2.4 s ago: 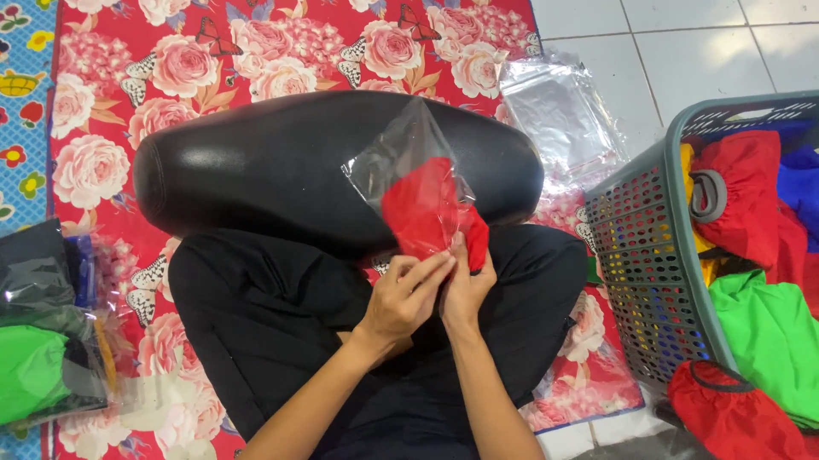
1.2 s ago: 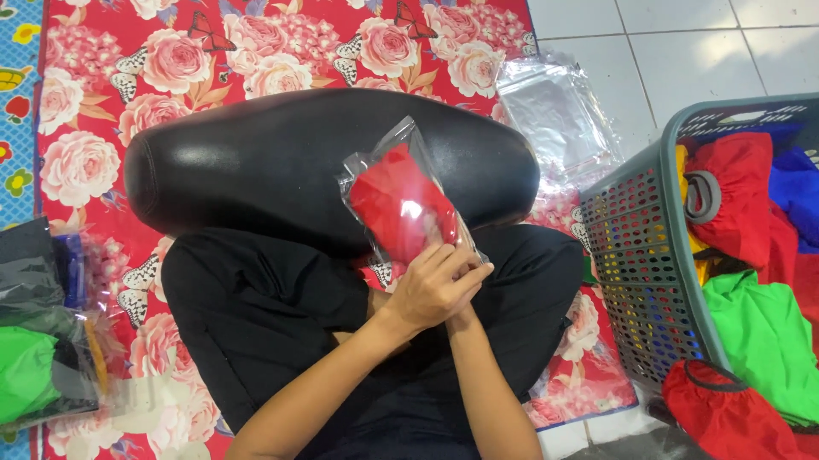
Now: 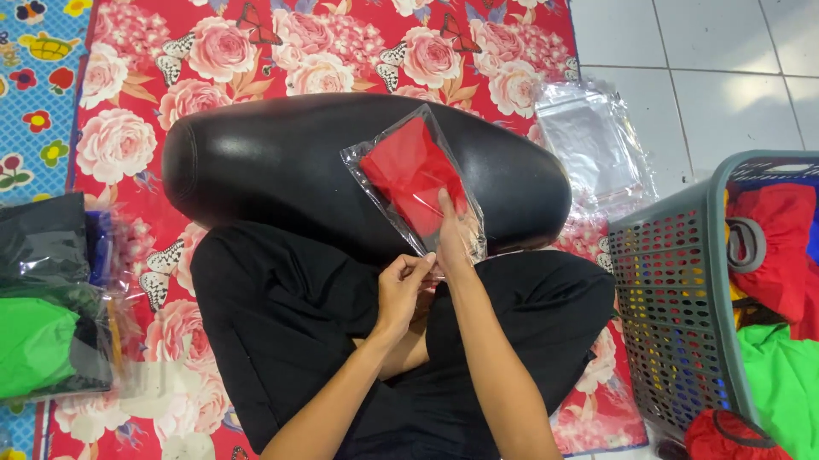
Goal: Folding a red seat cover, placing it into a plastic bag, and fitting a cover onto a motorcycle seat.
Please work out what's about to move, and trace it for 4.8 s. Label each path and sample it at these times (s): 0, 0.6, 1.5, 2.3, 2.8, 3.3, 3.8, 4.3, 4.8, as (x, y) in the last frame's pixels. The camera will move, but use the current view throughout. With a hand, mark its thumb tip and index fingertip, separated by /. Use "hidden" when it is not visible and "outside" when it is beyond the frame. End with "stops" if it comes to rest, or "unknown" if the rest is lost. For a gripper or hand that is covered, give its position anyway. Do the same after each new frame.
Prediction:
folded red seat cover: (415, 174) (414, 167) (393, 161) (411, 156) (401, 155) (396, 155) stops
clear plastic bag: (416, 187) (417, 181) (399, 178) (414, 174) (406, 176) stops
left hand: (433, 256)/(431, 267) (440, 254)/(432, 262) (429, 255)/(430, 268) (416, 165)/(411, 156) (439, 203)/(448, 166) (435, 205)/(445, 166) (431, 208)/(441, 163) (438, 210)/(452, 176) (443, 224)/(460, 188)
right hand: (429, 176)/(452, 186) (425, 173)/(439, 177) (403, 171)/(416, 178) (419, 169)/(422, 179) (427, 170)/(425, 175) (412, 181)/(425, 180) (415, 175)/(418, 183) (432, 189)/(440, 188) (431, 208)/(442, 206)

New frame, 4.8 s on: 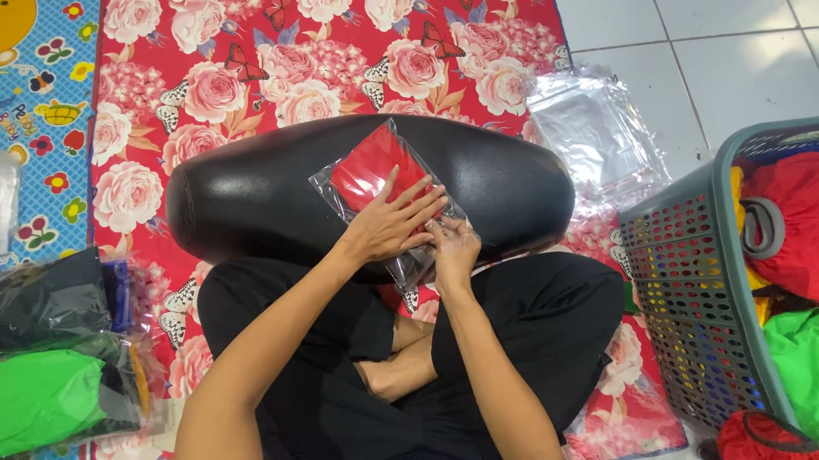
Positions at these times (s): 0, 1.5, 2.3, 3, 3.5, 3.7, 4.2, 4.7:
left hand: (437, 238)/(450, 199) (414, 239)/(425, 219) (383, 253)/(383, 236) (420, 238)/(411, 223) (434, 238)/(415, 224) (435, 239)/(417, 226) (440, 235)/(447, 208) (443, 243)/(451, 203)
right hand: (427, 221)/(438, 218) (365, 208)/(360, 184) (354, 203)/(338, 173) (347, 198)/(339, 165) (346, 190)/(358, 151) (347, 181)/(356, 146) (436, 180)/(433, 168) (454, 187)/(460, 181)

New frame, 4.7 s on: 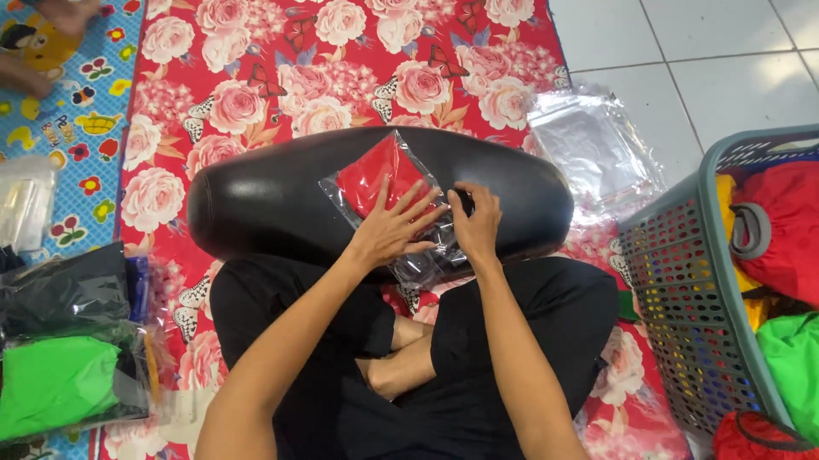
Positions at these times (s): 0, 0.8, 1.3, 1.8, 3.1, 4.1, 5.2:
folded red seat cover: (381, 183) (386, 190) (388, 189) (385, 193) (371, 209) (376, 263) (242, 283)
clear plastic bag: (394, 204) (391, 206) (395, 203) (390, 205) (380, 229) (361, 273) (227, 288)
left hand: (438, 246)/(446, 207) (383, 244)/(379, 258) (395, 258)/(389, 264) (386, 256)/(379, 261) (383, 243)/(375, 239) (267, 259)/(312, 258) (177, 293)/(170, 291)
right hand: (449, 193)/(455, 188) (428, 205)/(450, 199) (445, 206)/(451, 206) (423, 221)/(444, 202) (434, 196)/(429, 206) (413, 245)/(392, 229) (383, 254)/(370, 248)

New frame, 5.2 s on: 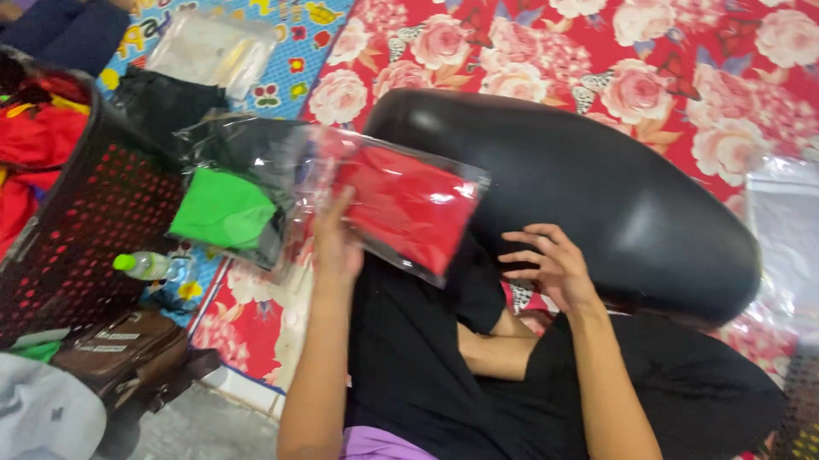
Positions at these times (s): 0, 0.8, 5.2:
folded red seat cover: (403, 204) (237, 214) hidden
clear plastic bag: (390, 202) (223, 216) hidden
left hand: (354, 186)/(347, 182) (191, 205)/(190, 205) (559, 235)/(562, 199)

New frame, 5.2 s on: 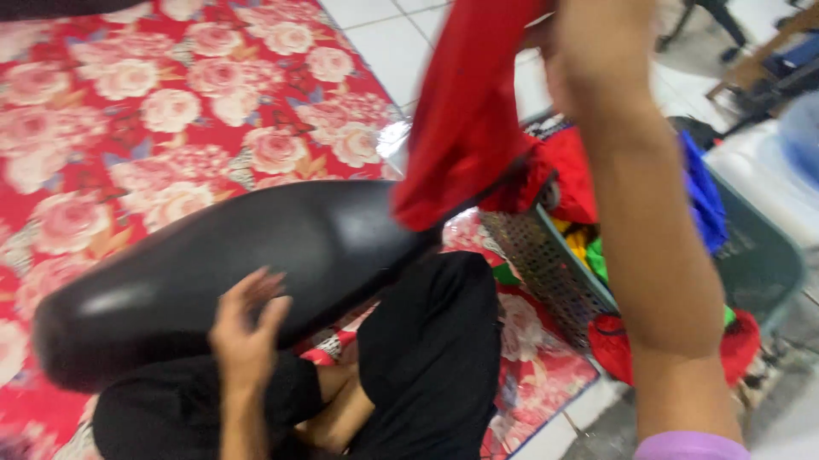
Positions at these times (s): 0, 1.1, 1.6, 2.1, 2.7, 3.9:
red seat cover with black trim: hidden (209, 258) (244, 249) stops
left hand: (276, 299)/(254, 274) (92, 353)/(45, 355) (132, 333)/(114, 344) (253, 287)/(254, 281) (271, 284)/(255, 279) (254, 280)/(253, 272)

